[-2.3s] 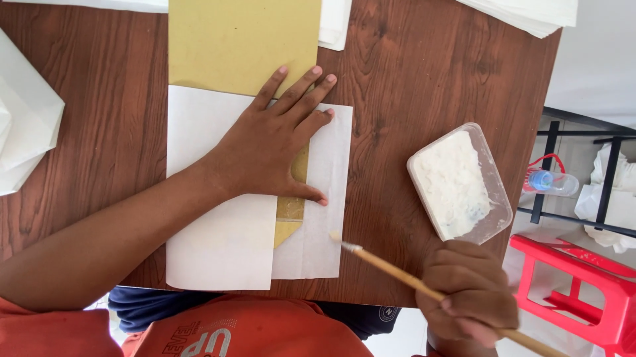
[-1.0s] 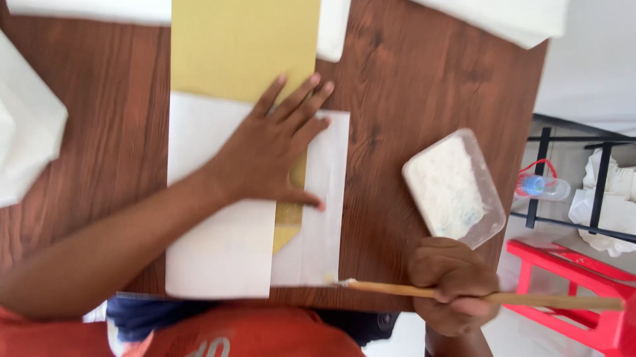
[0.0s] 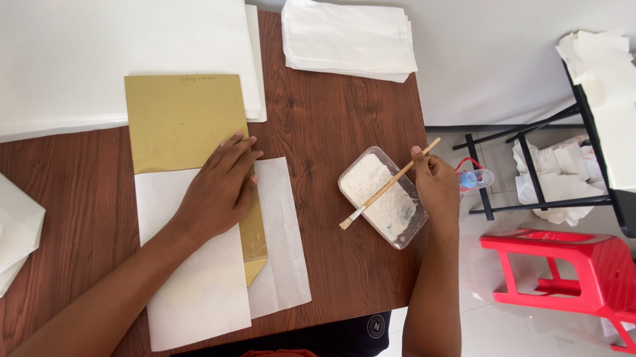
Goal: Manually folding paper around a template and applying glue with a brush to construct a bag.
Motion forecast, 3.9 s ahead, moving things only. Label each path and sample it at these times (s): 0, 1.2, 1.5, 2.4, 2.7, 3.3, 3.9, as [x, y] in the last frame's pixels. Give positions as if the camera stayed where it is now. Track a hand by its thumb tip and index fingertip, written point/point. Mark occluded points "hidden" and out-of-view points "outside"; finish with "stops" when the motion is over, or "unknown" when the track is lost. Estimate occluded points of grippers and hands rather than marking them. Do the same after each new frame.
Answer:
left hand: [253, 179]/[260, 158] [232, 161]/[236, 155] [209, 239]/[210, 203] [220, 247]/[219, 197] [217, 235]/[218, 191] [222, 232]/[218, 185] [222, 232]/[214, 181]
right hand: [415, 149]/[412, 172] [304, 241]/[293, 230] [269, 217]/[278, 219] [231, 196]/[244, 205] [226, 194]/[238, 207] stops

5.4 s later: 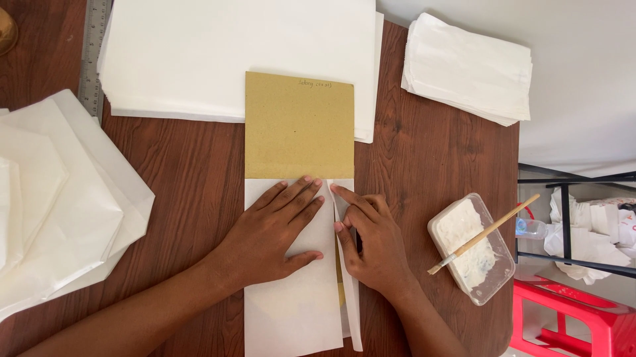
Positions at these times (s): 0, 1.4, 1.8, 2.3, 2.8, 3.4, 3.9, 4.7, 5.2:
left hand: [320, 255]/[322, 201] [320, 255]/[322, 202] [320, 255]/[321, 201] [320, 255]/[321, 202] [319, 255]/[321, 202] [320, 255]/[321, 201] [317, 256]/[321, 203] [314, 315]/[319, 199] [316, 313]/[321, 199]
right hand: [339, 219]/[346, 235] [338, 221]/[348, 236] [337, 221]/[347, 235] [335, 217]/[346, 235] [339, 217]/[350, 236] [332, 219]/[343, 235] [359, 251]/[359, 241] [354, 347]/[357, 352] [340, 338]/[338, 346]

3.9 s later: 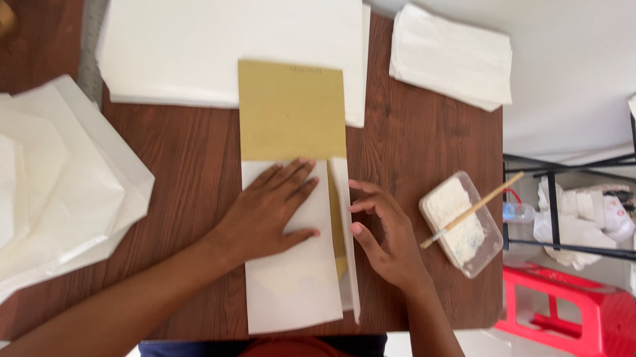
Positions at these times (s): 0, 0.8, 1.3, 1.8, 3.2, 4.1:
left hand: [314, 233]/[316, 182] [313, 290]/[315, 178] [315, 288]/[316, 178] [317, 289]/[316, 177] [310, 227]/[317, 177] [295, 207]/[312, 180]
right hand: [354, 221]/[353, 214] [352, 316]/[355, 320] [339, 309]/[338, 316] [337, 310]/[333, 315] [328, 212]/[320, 177] [327, 218]/[333, 225]

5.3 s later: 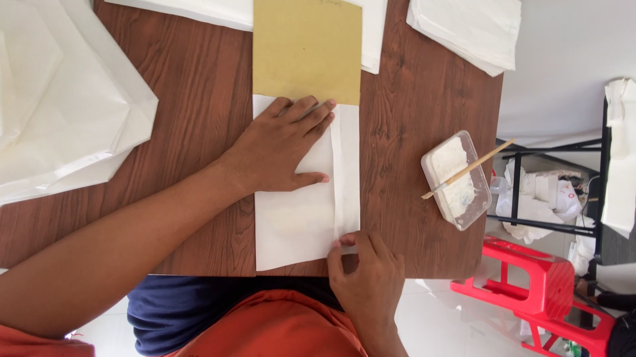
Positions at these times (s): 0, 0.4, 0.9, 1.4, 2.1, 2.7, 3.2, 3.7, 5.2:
white paper sheet (bag): [307, 184] [307, 182] [308, 183] [309, 182] [312, 185] [309, 185] [308, 184] [314, 187] [331, 208]
yellow cardboard template: [306, 94] [306, 94] [306, 94] [306, 94] [306, 94] [306, 94] [306, 94] [306, 94] [321, 106]
left hand: [327, 177]/[328, 113] [323, 208]/[328, 113] [317, 222]/[328, 113] [318, 221]/[329, 112] [319, 220]/[328, 110] [324, 209]/[327, 113] [322, 209]/[327, 108] [322, 208]/[334, 115] [301, 275]/[324, 239]
right hand: [339, 244]/[344, 245] [339, 249]/[341, 253] [343, 249]/[353, 251] [341, 249]/[339, 256] [355, 200]/[361, 167] [334, 164]/[331, 124] [333, 268]/[335, 204] [351, 219]/[354, 172] [395, 269]/[387, 281]

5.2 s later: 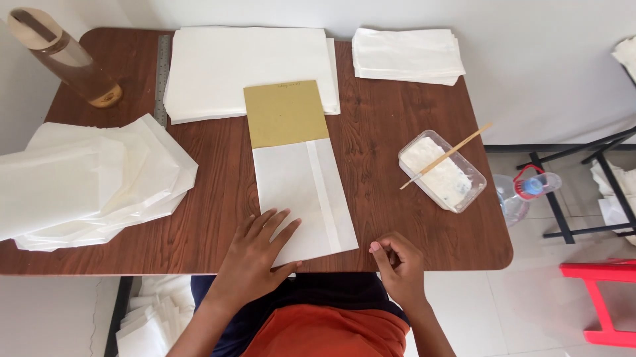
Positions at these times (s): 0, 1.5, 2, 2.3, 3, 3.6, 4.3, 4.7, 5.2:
left hand: [294, 261]/[299, 223] [285, 213]/[289, 206] [293, 186]/[291, 190] [290, 180]/[285, 185] [283, 181]/[281, 178] [277, 192]/[287, 178] [274, 191]/[289, 172] stops
right hand: [373, 244]/[372, 259] [319, 208]/[317, 211] [306, 189]/[311, 196] [302, 184]/[308, 191] [301, 178]/[306, 181] [300, 177]/[308, 181] [292, 267]/[285, 215] [288, 257]/[282, 220] [290, 298]/[279, 248]

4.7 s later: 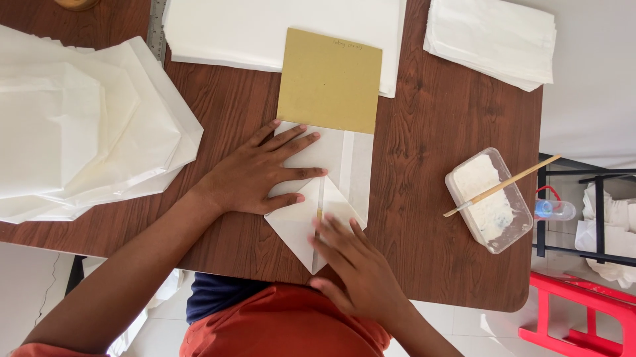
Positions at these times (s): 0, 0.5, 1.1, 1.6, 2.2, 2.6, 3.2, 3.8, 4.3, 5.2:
wooden glue brush: [502, 184] [502, 184] [502, 189] [582, 191] [618, 196] [601, 189] [609, 189] [427, 161] [428, 175] [439, 195]
left hand: [304, 198]/[326, 173] [307, 197]/[330, 173] [308, 203]/[338, 176] [300, 216]/[328, 168] [314, 212]/[336, 167] [303, 214]/[337, 171] [304, 203]/[327, 177] [295, 213]/[317, 180] [296, 218]/[322, 174] [295, 218]/[321, 173]
right hand: [308, 286]/[309, 239] [306, 338]/[299, 270] [561, 161]/[535, 188] [635, 182]/[613, 184] outside/[633, 194] outside/[623, 188] outside/[635, 192] [465, 144]/[443, 151] [452, 162]/[438, 172] [443, 185]/[437, 192]

